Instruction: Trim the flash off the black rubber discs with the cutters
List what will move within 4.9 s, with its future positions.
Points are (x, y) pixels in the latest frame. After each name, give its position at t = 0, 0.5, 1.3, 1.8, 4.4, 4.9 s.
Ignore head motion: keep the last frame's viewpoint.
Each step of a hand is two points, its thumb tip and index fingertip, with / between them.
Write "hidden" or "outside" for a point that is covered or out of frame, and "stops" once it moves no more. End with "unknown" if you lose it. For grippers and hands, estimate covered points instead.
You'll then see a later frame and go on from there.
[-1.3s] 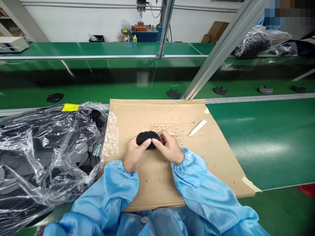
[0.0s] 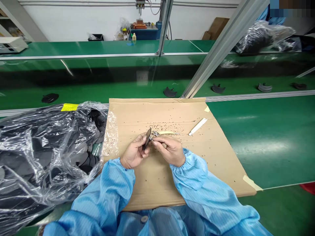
curved black part with stem: (148, 139) (144, 137) (143, 136) (116, 104) (91, 97) (91, 97)
black oval rubber disc: (147, 139) (142, 137) (142, 136) (116, 104) (91, 97) (91, 97)
left hand: (148, 137)/(149, 137) (146, 134)/(144, 132) (154, 137)/(153, 135) (122, 101)/(117, 95) (141, 168)/(148, 150) (140, 170)/(147, 151)
right hand: (154, 141)/(151, 142) (161, 135)/(158, 136) (160, 142)/(155, 140) (161, 134)/(158, 129) unknown

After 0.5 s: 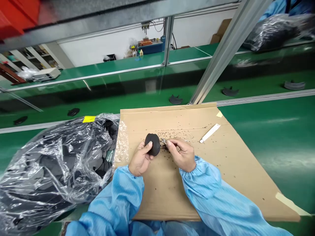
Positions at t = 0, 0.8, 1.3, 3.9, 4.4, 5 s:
curved black part with stem: (154, 144) (153, 143) (127, 113) (106, 109) stops
black oval rubber disc: (152, 144) (152, 143) (127, 113) (106, 109) stops
left hand: (153, 141)/(152, 139) (161, 144)/(161, 142) (131, 112)/(127, 107) (151, 176)/(157, 158) (149, 178)/(156, 159) (152, 181)/(151, 165)
right hand: (167, 143)/(165, 144) (167, 149)/(161, 147) (168, 141)/(165, 137) unknown

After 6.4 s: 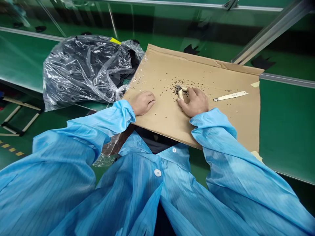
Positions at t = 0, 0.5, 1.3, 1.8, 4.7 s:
cream-handled cutters: (181, 92) (182, 92) (182, 93) (181, 90) (204, 83)
curved black part with stem: (191, 50) (191, 50) (191, 50) (191, 50) (170, 80)
left hand: (155, 102)/(155, 101) (154, 101)/(154, 102) (159, 92)/(158, 95) (189, 49)/(185, 47) (177, 84)/(173, 68)
right hand: (178, 99)/(186, 89) (178, 99)/(186, 89) (182, 96)/(187, 87) (181, 94)/(189, 83) (166, 66)/(163, 62)

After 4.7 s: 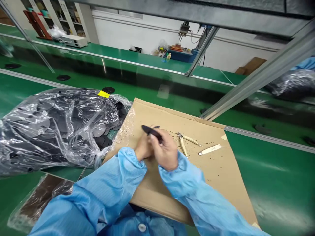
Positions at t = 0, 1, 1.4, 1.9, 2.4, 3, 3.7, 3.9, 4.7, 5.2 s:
cream-handled cutters: (184, 141) (184, 141) (184, 141) (184, 141) (184, 141) (184, 141) (182, 140) (183, 138) (169, 140) (170, 139)
curved black part with stem: (154, 128) (154, 132) (161, 136) (160, 142) (161, 143) (160, 142) (152, 132) stops
black oval rubber disc: (151, 132) (166, 139) (161, 139) (159, 145) (160, 144) (157, 142) (150, 132) stops
left hand: (163, 143)/(157, 125) (161, 136)/(153, 123) (163, 138)/(162, 132) (165, 144)/(163, 140) (166, 145)/(161, 140) (164, 139)/(164, 136) (156, 131)/(154, 131) (154, 130)/(154, 131) (156, 131)/(156, 132) (158, 132)/(155, 129)
right hand: (151, 135)/(149, 130) (171, 139)/(170, 137) (170, 139)/(171, 139) (164, 145)/(165, 151) (164, 146)/(167, 153) (168, 146)/(162, 142) (178, 142)/(183, 136) (181, 141)/(183, 134) (167, 144)/(168, 135) (168, 143)/(168, 135)

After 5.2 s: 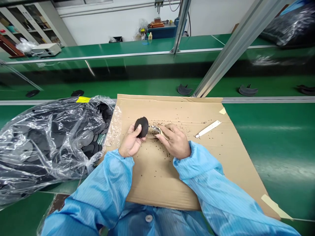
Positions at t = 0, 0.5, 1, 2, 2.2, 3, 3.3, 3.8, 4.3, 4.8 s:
cream-handled cutters: (158, 130) (159, 130) (154, 136) (153, 136) (159, 129) (165, 130) (165, 130) (165, 130) (165, 130) (159, 131)
curved black part with stem: (142, 127) (140, 130) (140, 131) (141, 131) (135, 129) (151, 134) (149, 134) (120, 89) stops
black oval rubber disc: (141, 127) (139, 130) (139, 131) (140, 131) (135, 129) (151, 137) (149, 135) (120, 89) stops
curved black part with stem: (184, 90) (184, 90) (184, 90) (184, 90) (184, 90) (184, 90) (184, 90) (171, 84) (166, 81) (124, 128)
left hand: (143, 126)/(142, 123) (140, 123)/(138, 123) (141, 127)/(141, 123) (142, 126)/(141, 122) (137, 125)/(139, 122) (152, 136)/(151, 130) (152, 134)/(150, 126) (146, 125)/(143, 123) (146, 124)/(145, 124) (141, 123)/(141, 122)
right hand: (157, 134)/(157, 126) (158, 134)/(157, 125) (154, 140)/(151, 131) (153, 139)/(152, 131) (158, 133)/(159, 125) (156, 136)/(155, 132) (155, 134)/(148, 129) (154, 91)/(154, 83) (168, 85)/(171, 85) (154, 137)/(149, 124)

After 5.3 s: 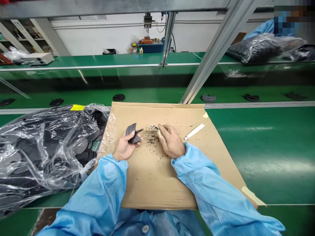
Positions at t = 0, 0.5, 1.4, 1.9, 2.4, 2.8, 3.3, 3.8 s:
cream-handled cutters: (158, 131) (154, 138) (152, 138) (156, 135) (153, 138) (148, 143) (148, 145) (148, 146)
curved black part with stem: (132, 133) (134, 135) (135, 135) (134, 130) (135, 132) (136, 138) (137, 139) (138, 141)
right hand: (159, 135)/(156, 126) (153, 142)/(151, 131) (154, 142)/(152, 134) (157, 138)/(155, 131) (154, 142)/(152, 134) (148, 147)/(147, 137) (148, 149)/(146, 138) (148, 150)/(147, 140)

